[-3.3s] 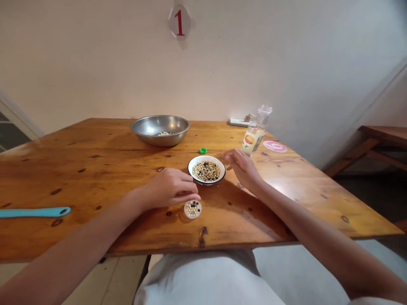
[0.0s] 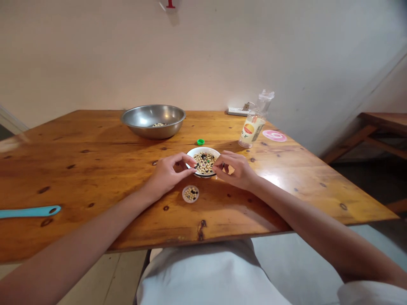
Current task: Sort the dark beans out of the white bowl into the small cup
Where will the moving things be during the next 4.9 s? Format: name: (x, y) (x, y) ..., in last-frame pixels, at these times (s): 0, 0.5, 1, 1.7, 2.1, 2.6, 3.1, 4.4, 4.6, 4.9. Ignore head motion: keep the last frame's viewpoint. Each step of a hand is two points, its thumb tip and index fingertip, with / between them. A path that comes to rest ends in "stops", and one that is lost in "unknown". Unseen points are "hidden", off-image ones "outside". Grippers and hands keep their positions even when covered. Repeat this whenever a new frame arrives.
left hand: (197, 169)/(194, 166) (197, 169)/(195, 166) (198, 169)/(196, 166) (203, 169)/(199, 163) (200, 165)/(193, 157) (198, 165)/(194, 161) (200, 172)/(197, 170) (195, 191)/(197, 193) (197, 193)/(196, 193) (196, 191)/(194, 193)
right hand: (215, 168)/(217, 173) (214, 167)/(215, 172) (211, 164)/(213, 169) (204, 172)/(200, 166) (208, 167)/(207, 168) (209, 166)/(206, 167) (206, 172)/(204, 174) (206, 176)/(197, 174) stops

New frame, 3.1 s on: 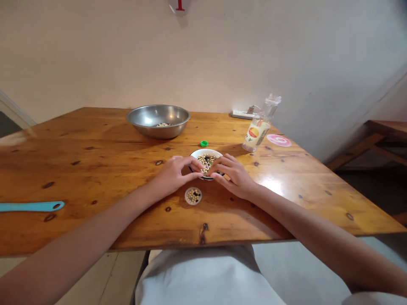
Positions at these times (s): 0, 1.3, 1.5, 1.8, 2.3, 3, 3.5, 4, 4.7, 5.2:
left hand: (204, 175)/(201, 172) (198, 194)/(200, 196) (199, 195)/(199, 195) (199, 194)/(197, 195) (184, 176)/(183, 176) (189, 179)/(180, 175) (190, 178)/(180, 175) (190, 177)/(180, 175) (193, 177)/(192, 175) (198, 174)/(201, 175)

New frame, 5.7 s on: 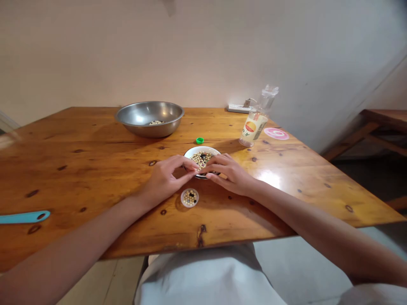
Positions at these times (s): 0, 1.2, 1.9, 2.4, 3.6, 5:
left hand: (195, 172)/(196, 170) (191, 191)/(194, 191) (189, 188)/(192, 189) (189, 187)/(185, 184) (187, 179)/(185, 179) (189, 181)/(188, 181)

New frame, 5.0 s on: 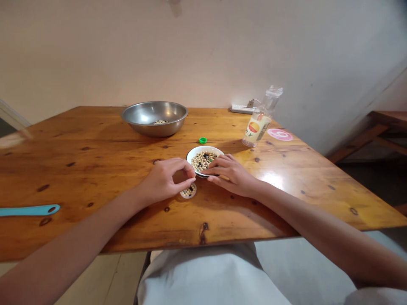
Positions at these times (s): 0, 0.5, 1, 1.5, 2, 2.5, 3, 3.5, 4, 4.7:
left hand: (192, 179)/(191, 179) (195, 174)/(197, 173) (196, 173)/(199, 172) (195, 173)/(199, 173) (194, 172)/(197, 173) (193, 172)/(196, 172) (195, 175)/(197, 175) (195, 174)/(196, 172) (188, 183)/(188, 185) (190, 192)/(190, 193)
right hand: (208, 179)/(201, 176) (208, 178)/(201, 176) (208, 178)/(200, 175) (208, 178)/(199, 171) (210, 175)/(201, 172) (211, 171)/(204, 172) (209, 174)/(202, 175) stops

